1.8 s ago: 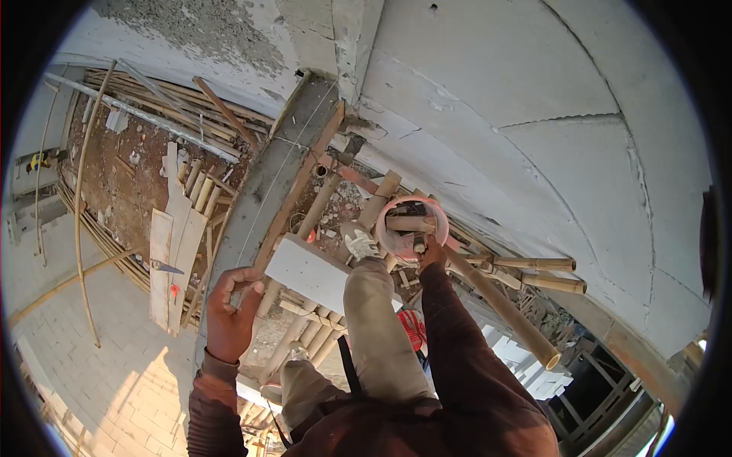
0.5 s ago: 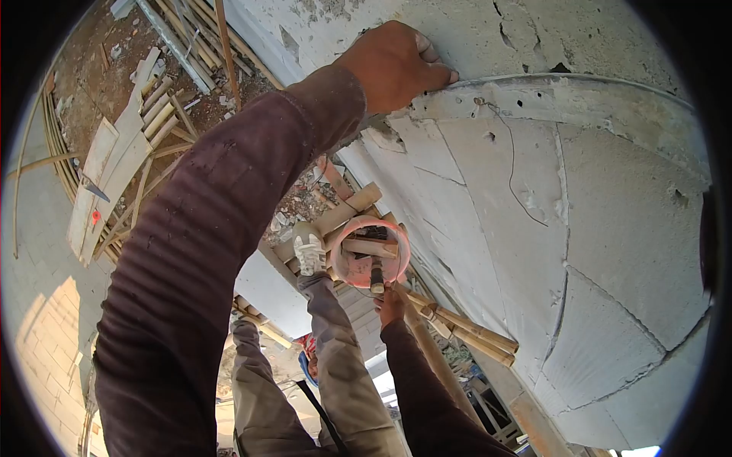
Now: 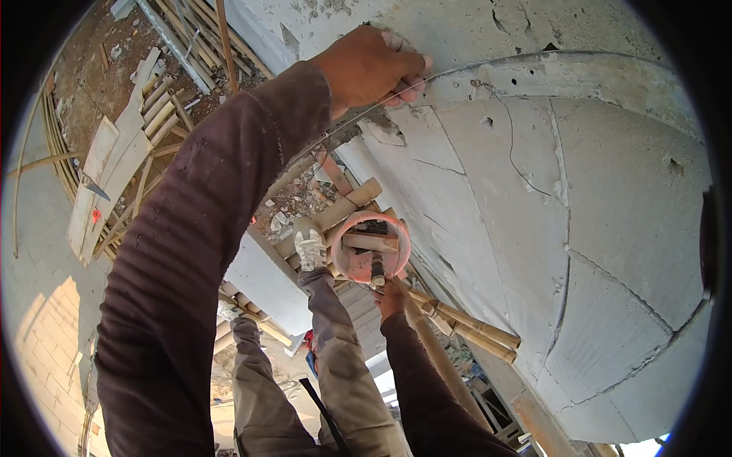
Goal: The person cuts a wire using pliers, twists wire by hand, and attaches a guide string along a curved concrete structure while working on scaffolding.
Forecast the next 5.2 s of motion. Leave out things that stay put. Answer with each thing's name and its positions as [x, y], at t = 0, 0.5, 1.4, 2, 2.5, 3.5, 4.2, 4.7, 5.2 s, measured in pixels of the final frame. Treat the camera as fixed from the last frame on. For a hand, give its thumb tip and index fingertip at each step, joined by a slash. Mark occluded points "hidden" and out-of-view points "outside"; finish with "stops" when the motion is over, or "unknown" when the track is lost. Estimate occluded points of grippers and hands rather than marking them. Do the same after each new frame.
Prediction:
thin metal tie wire: [317, 130] [317, 130] [317, 130] [317, 130] [317, 130] [333, 143] [327, 142] [323, 142] [324, 136]
white guide string: [383, 101] [351, 117] [257, 198] stops
left hand: [438, 67]/[422, 79] [407, 80]/[394, 89] [258, 386]/[254, 381] [259, 357]/[258, 357] [268, 353]/[267, 353] [256, 356]/[257, 356] [270, 343]/[271, 339] [343, 170]/[358, 171] [355, 158]/[366, 161]
right hand: [389, 275]/[380, 280] [386, 277]/[380, 276] [322, 336]/[328, 334] [350, 169]/[342, 180] [337, 162]/[346, 172] [329, 172]/[342, 183] [353, 169]/[361, 173] [352, 194]/[349, 207] [367, 155]/[362, 179]

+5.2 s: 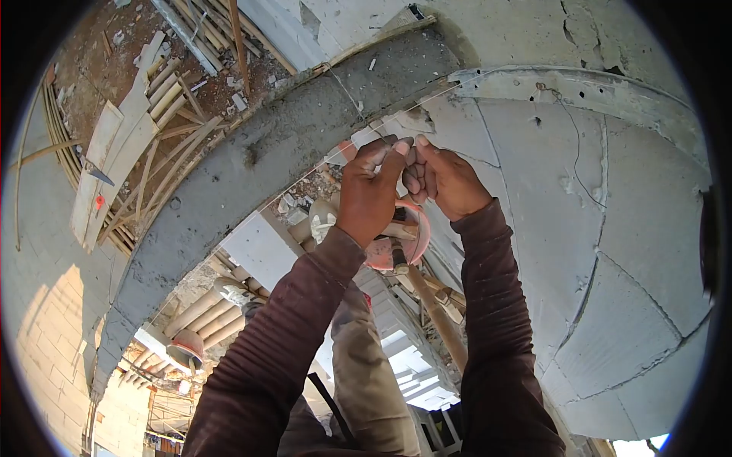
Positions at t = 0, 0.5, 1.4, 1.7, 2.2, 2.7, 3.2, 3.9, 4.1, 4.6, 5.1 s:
thin metal tie wire: [366, 119] [361, 122] [357, 126] [347, 129] [356, 132] [348, 133] [344, 150] [356, 146] [354, 149] [338, 133] [343, 146]
left hand: [405, 146]/[412, 149] [351, 133]/[359, 125] [348, 135]/[353, 134] [351, 139]/[351, 138] [342, 148]/[344, 148] [341, 154]/[342, 154] [354, 170]/[347, 172] [331, 161]/[337, 157] [335, 169]/[342, 164] [347, 177]/[352, 171] [339, 171]/[352, 156]
right hand: [414, 143]/[406, 168] [385, 161]/[398, 165] [382, 171]/[393, 178] [357, 180]/[365, 182] [384, 163]/[395, 170] [398, 135]/[408, 152] [382, 156]/[393, 168] [369, 187]/[377, 190] [373, 182]/[375, 191] [345, 157]/[356, 161] [355, 149]/[362, 145]

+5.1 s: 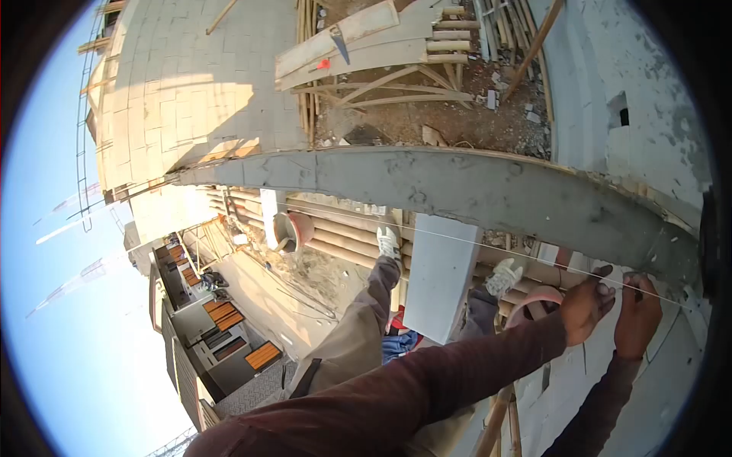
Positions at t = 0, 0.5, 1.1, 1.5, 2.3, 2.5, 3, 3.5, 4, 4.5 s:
thin metal tie wire: [628, 270] [634, 269] [623, 273] [615, 276] [616, 281] [617, 280] [618, 280] [618, 286] [612, 272] [641, 172]
left hand: [600, 273]/[610, 270] [610, 273]/[613, 284] [605, 280]/[604, 293] [600, 287]/[599, 292] [598, 292]/[597, 297] [596, 293]/[594, 299] [591, 292]/[592, 299] [592, 279]/[595, 285] [553, 317]/[555, 320] [539, 250]/[541, 255]
right hand: [631, 280]/[632, 280] [626, 280]/[625, 285] [623, 279]/[621, 283] [624, 279]/[621, 281] [615, 305]/[610, 302] [615, 308]/[617, 304] [613, 300]/[616, 300] [603, 315]/[604, 319] [602, 300]/[607, 293] [664, 304]/[668, 272]

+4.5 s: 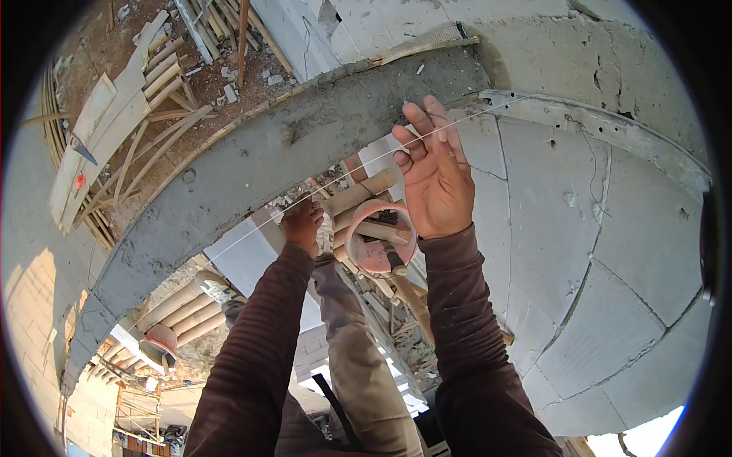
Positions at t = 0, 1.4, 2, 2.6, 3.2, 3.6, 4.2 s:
thin metal tie wire: [307, 51] hidden [69, 256] [84, 294] [94, 298] [91, 310] [97, 285]
left hand: [306, 196]/[313, 197] [176, 355]/[185, 352] [169, 386]/[175, 382] [177, 382]/[185, 378] [185, 383]/[192, 380] [192, 384]/[200, 381] [196, 381]/[203, 379]
right hand: [448, 132]/[429, 102] [130, 356]/[137, 353] [74, 283]/[80, 278] [61, 286]/[72, 285] [83, 298]/[89, 295] [83, 313]/[82, 306] [88, 286]/[88, 277]

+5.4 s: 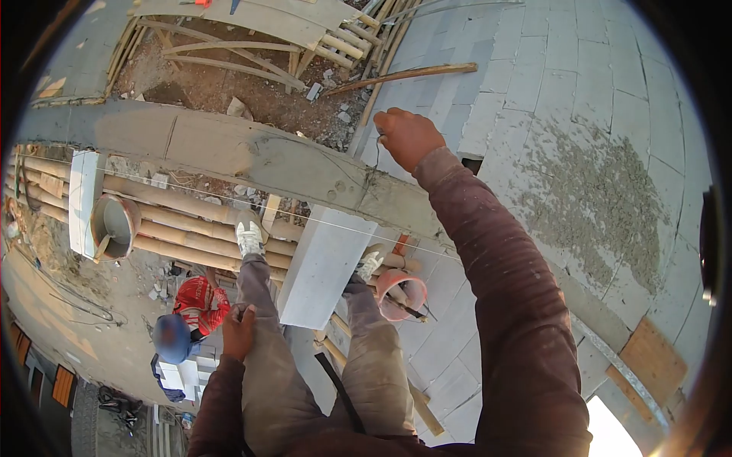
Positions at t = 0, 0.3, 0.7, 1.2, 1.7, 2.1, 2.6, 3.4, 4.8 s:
thin metal tie wire: [377, 154] [376, 165] [379, 165] [390, 171] [419, 175] [423, 167] [411, 152] [388, 165] [387, 163]
left hand: [251, 308]/[251, 311] [262, 309]/[261, 310] [265, 305]/[265, 306] [273, 305]/[273, 305] [388, 169]/[390, 152] [408, 172]/[405, 162] [404, 162]/[387, 158] [393, 173]/[382, 168] [386, 155]/[374, 155]
right hand: [386, 141]/[388, 133] [389, 156]/[409, 168] [395, 159]/[409, 157] [418, 178]/[427, 178] [449, 183]/[451, 177] [442, 156]/[450, 162] [434, 137]/[433, 145] [400, 148]/[408, 161] [396, 173]/[407, 171]

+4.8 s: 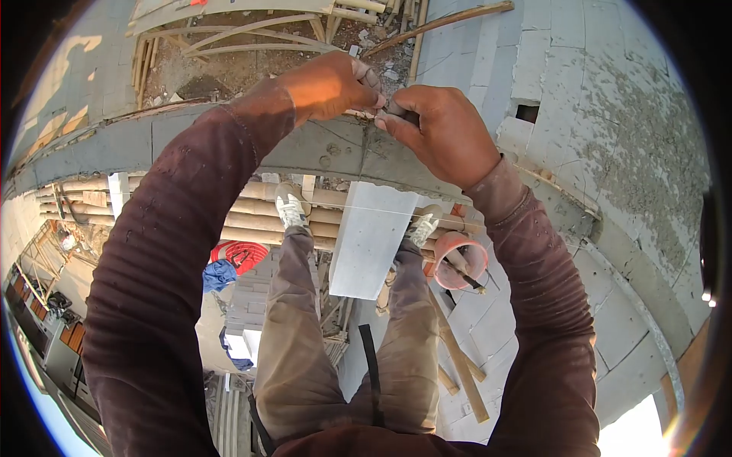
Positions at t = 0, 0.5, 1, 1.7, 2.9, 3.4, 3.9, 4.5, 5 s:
thin metal tie wire: [380, 111] [373, 92] [409, 107] [409, 100] [365, 188] [347, 212] [261, 190] [162, 195] [147, 199]
left hand: [378, 100]/[367, 104] [373, 117]/[366, 104] [385, 121]/[377, 114] [358, 130]/[355, 122] [159, 179]/[165, 180] [154, 182]/[159, 181] [153, 188]/[163, 182] [154, 188]/[167, 184] [139, 204]/[152, 204]
right hand: [387, 121]/[406, 116] [353, 81]/[364, 90] [423, 131]/[411, 109] [457, 101]/[473, 112] [336, 234]/[347, 231] [328, 225]/[331, 226] [266, 178]/[267, 188] [153, 195]/[165, 193] [141, 196]/[153, 194]

